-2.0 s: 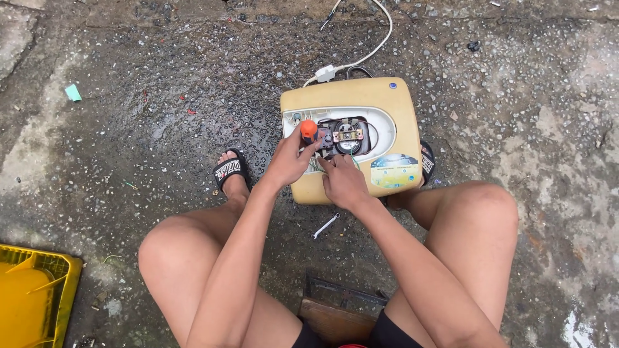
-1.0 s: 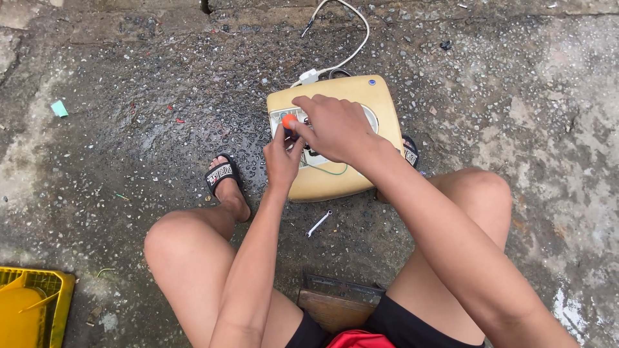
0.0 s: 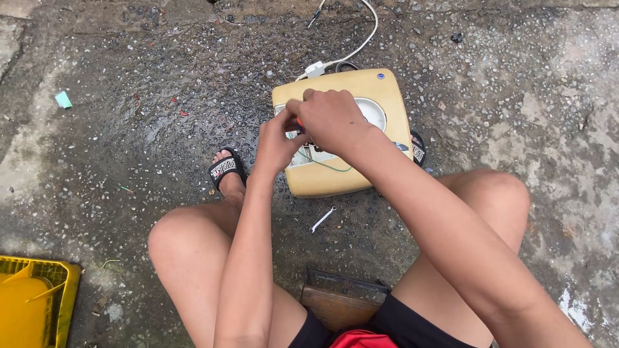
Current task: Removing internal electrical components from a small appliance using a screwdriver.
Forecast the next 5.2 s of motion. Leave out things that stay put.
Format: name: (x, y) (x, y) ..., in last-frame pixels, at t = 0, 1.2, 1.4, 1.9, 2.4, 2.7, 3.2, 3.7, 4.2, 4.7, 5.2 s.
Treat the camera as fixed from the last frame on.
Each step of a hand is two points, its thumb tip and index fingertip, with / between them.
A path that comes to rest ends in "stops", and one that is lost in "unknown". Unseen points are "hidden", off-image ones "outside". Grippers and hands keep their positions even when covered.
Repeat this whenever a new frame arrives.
left hand: (308, 136)/(305, 124) (295, 132)/(300, 124) (301, 131)/(294, 128) (306, 137)/(305, 129) (304, 139)/(307, 128) (301, 135)/(300, 132) (293, 135)/(296, 129) (299, 133)/(298, 129) (294, 131)/(298, 126) (299, 134)/(302, 128) (306, 136)/(298, 128)
right hand: (308, 130)/(304, 115) (295, 132)/(304, 105) (299, 126)/(307, 116) (304, 123)/(303, 113) (305, 123)/(305, 113) (291, 137)/(304, 109) (290, 131)/(301, 110) (293, 129)/(304, 110) (291, 135)/(302, 111) (291, 118)/(305, 108) (305, 117)/(308, 110)

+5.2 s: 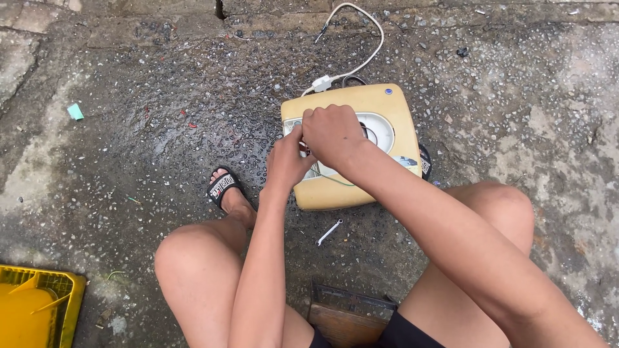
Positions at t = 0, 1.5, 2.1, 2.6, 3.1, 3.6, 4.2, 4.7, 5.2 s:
orange and blue screwdriver: (308, 141) (297, 137) (285, 138) (280, 143) (279, 144) (274, 144) (272, 144) (271, 144) (284, 121)
left hand: (316, 152)/(308, 144) (314, 143)/(300, 153) (304, 140)/(292, 156) (300, 144)/(288, 161) (298, 144)/(288, 162) (293, 144)/(284, 160) (291, 143)/(284, 158) (290, 140)/(284, 157) (305, 121)/(291, 145)
right hand: (316, 134)/(319, 127) (321, 166)/(321, 164) (318, 164)/(317, 161) (317, 162)/(322, 164) (316, 163)/(322, 162) (317, 159)/(316, 160) (315, 159)/(314, 160) (321, 148)/(314, 149) (520, 162)/(533, 157)

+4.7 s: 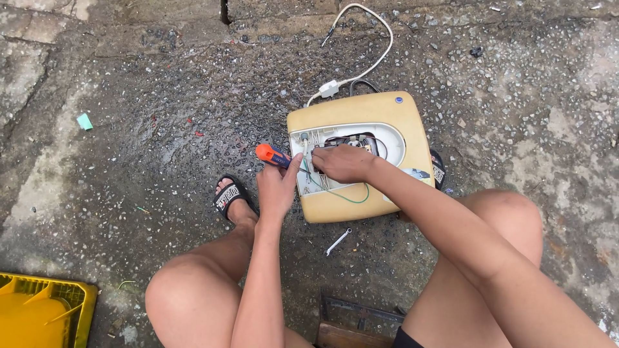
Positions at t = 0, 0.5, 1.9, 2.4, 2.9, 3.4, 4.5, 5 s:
orange and blue screwdriver: (277, 159) (290, 135) (306, 130) (302, 129) (299, 123) (326, 123) (325, 125) (314, 122)
left hand: (296, 155)/(290, 172) (311, 134)/(297, 159) (323, 133)/(319, 136) (318, 128)/(311, 139) (314, 124)/(306, 133) (350, 130)/(347, 112) (337, 147)/(344, 131) (331, 137)/(330, 129)
right hand: (329, 160)/(321, 160) (544, 182)/(558, 177) (471, 253)/(470, 255) (475, 239)/(473, 237) (443, 293)/(442, 290) (548, 218)/(544, 212) (320, 115)/(325, 116) (313, 123)/(311, 105)

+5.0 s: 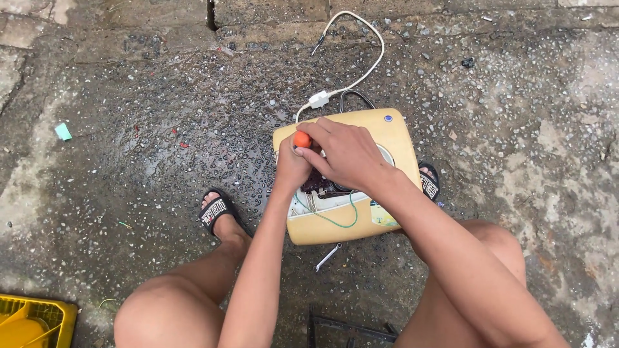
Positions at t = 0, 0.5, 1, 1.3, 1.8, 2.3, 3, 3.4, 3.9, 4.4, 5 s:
left hand: (321, 153)/(320, 145) (347, 158)/(341, 143) (359, 164)/(347, 141) (315, 165)/(298, 138) (296, 159)/(296, 133) (300, 160)/(296, 151) (301, 156)/(299, 138) (296, 158)/(300, 137) (298, 159)/(297, 142) stops
right hand: (299, 150)/(298, 129) (299, 150)/(298, 126) (287, 152)/(312, 141) (293, 144)/(301, 136) (295, 158)/(295, 125) (303, 153)/(296, 146) (293, 151)/(290, 132) (293, 158)/(282, 126) (293, 156)/(285, 127) stops

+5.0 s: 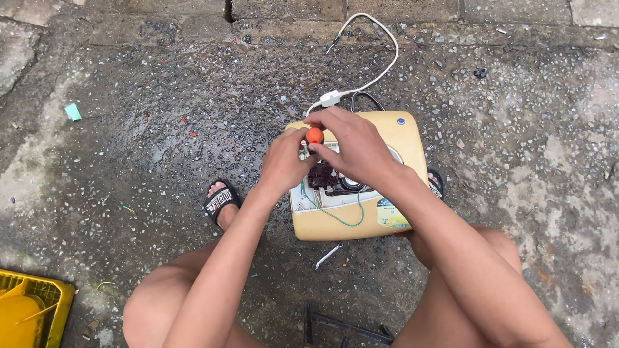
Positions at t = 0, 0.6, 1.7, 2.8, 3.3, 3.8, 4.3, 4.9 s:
left hand: (316, 157)/(311, 143) (307, 154)/(308, 144) (315, 159)/(310, 142) (311, 154)/(309, 129) stops

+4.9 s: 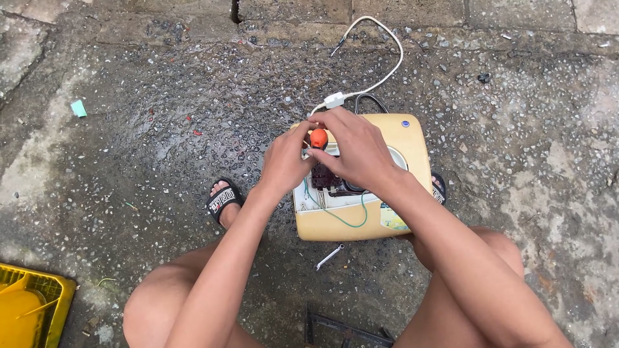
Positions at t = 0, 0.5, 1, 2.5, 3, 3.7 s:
orange and blue screwdriver: (319, 140) (317, 138) (318, 140) (280, 99) (322, 132) (307, 226)
left hand: (314, 155)/(316, 129) (315, 158)/(318, 132) (315, 155)/(315, 132) (306, 113)/(304, 105) (341, 147)/(336, 141) (320, 237)/(317, 230)
right hand: (316, 152)/(311, 122) (318, 147)/(305, 119) (314, 150)/(308, 116) (367, 162)/(363, 157) (479, 308)/(477, 303) (480, 306)/(477, 292)

